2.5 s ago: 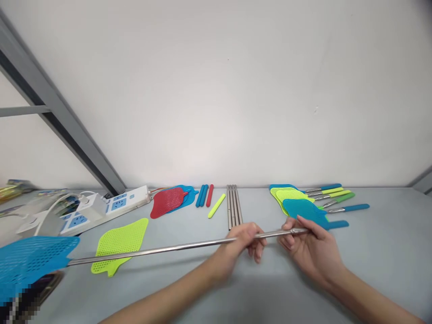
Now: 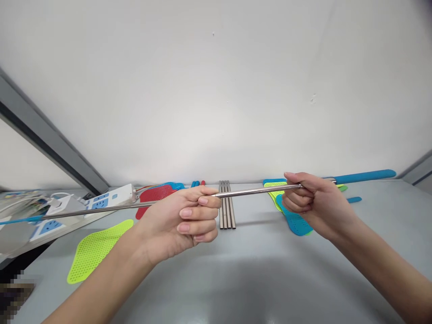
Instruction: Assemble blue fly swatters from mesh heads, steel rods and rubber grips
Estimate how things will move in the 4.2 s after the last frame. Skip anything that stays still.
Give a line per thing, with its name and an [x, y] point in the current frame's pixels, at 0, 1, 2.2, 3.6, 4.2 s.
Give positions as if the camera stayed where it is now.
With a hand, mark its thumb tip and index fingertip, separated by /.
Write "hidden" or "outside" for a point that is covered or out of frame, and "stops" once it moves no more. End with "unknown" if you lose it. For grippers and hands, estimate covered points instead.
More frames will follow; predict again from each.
blue fly swatter with extended steel rod: [175, 200] [200, 206] [174, 196] [156, 212] [160, 204]
left hand: [216, 195]/[199, 204] [230, 191]/[229, 211] [226, 186]/[230, 209] [241, 209]/[232, 225] [231, 201]/[220, 211]
right hand: [285, 176]/[314, 192] [317, 154]/[333, 181] [289, 181]/[295, 200] [251, 206]/[268, 227] [260, 198]/[277, 215]

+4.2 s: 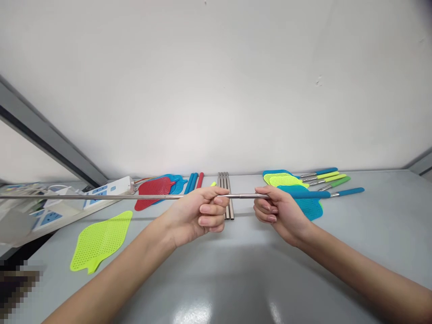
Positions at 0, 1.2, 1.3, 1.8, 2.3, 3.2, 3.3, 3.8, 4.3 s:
blue fly swatter with extended steel rod: [152, 197] [154, 193] [153, 192] [154, 173] [152, 208] [158, 205] [161, 200] [160, 195] [164, 191]
left hand: [227, 193]/[215, 204] [217, 191]/[201, 201] [219, 189]/[203, 202] [229, 182]/[238, 201] [234, 212]/[250, 205] [243, 207]/[236, 214] [244, 207]/[234, 214] [236, 203]/[228, 210] [225, 197]/[217, 204]
right hand: [257, 190]/[275, 207] [266, 186]/[286, 203] [266, 185]/[284, 205] [263, 185]/[275, 206] [256, 193]/[271, 217] [257, 197]/[278, 228] [260, 197]/[282, 227] [262, 198]/[282, 225] [271, 197]/[284, 219]

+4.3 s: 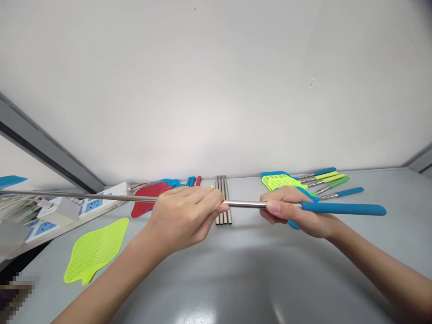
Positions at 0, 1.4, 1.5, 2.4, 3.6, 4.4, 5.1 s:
blue fly swatter with extended steel rod: [155, 200] [166, 192] [166, 192] [172, 190] [195, 187] [203, 189] [244, 216]
left hand: [219, 204]/[212, 210] [207, 195]/[200, 200] [206, 196]/[199, 200] [204, 195]/[204, 194] [211, 189]/[199, 196] [210, 193]/[201, 193] [236, 217]/[222, 216]
right hand: [265, 203]/[280, 225] [274, 197]/[293, 219] [275, 198]/[295, 219] [284, 195]/[306, 215] [273, 184]/[266, 205] [296, 184]/[295, 203] [252, 211]/[259, 236]

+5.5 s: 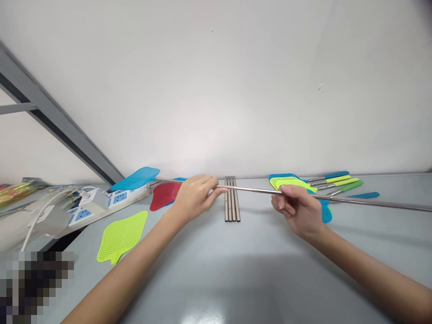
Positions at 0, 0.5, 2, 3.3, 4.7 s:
blue fly swatter with extended steel rod: [270, 192] [290, 198] [314, 237] [317, 223] [310, 237]
left hand: [225, 191]/[214, 194] [220, 187]/[213, 191] [249, 230]/[246, 235] [241, 226]/[233, 233] [233, 219]/[215, 217]
right hand: [282, 188]/[284, 209] [287, 190]/[284, 213] [255, 219]/[259, 260] [260, 211]/[263, 246] [254, 213]/[254, 247]

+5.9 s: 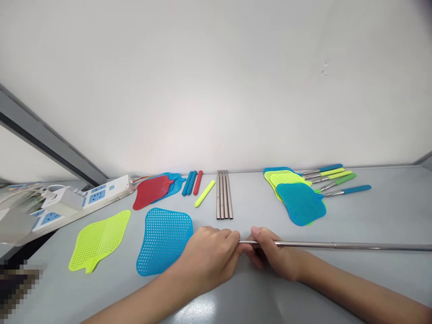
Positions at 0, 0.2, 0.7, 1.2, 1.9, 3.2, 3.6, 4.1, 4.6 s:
blue fly swatter with extended steel rod: [324, 245] [327, 242] [325, 231] [312, 224] [314, 215] [310, 225] [312, 231] [316, 233] [317, 230]
left hand: [243, 245]/[229, 253] [245, 249]/[234, 258] [247, 240]/[232, 254] [238, 227]/[221, 239] [232, 226]/[219, 238] [241, 236]/[233, 243] [225, 211]/[226, 214] [198, 182]/[195, 174] [203, 200]/[196, 189]
right hand: [250, 227]/[263, 267] [247, 231]/[265, 269] [247, 224]/[269, 250] [263, 206]/[276, 236] [256, 204]/[270, 233] [252, 213]/[260, 248] [254, 211]/[262, 246] [255, 208]/[261, 240] [255, 211]/[261, 245]

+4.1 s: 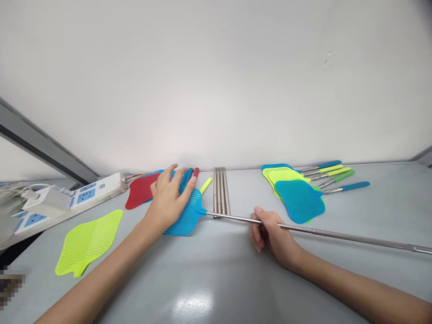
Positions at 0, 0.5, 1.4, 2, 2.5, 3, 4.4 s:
blue fly swatter with extended steel rod: [317, 232] [318, 229] [324, 237] [328, 235] [333, 229] [336, 235] [341, 248]
left hand: [194, 181]/[190, 171] [199, 199]/[191, 187] [212, 201]/[199, 198] [220, 210]/[213, 205] [225, 235]/[226, 225] [225, 253]/[233, 242] [233, 259]/[235, 258]
right hand: [254, 207]/[259, 240] [253, 210]/[260, 245] [264, 212]/[262, 252] [268, 213]/[264, 254] [271, 214]/[268, 257] [273, 223]/[269, 265] [259, 237]/[263, 278]

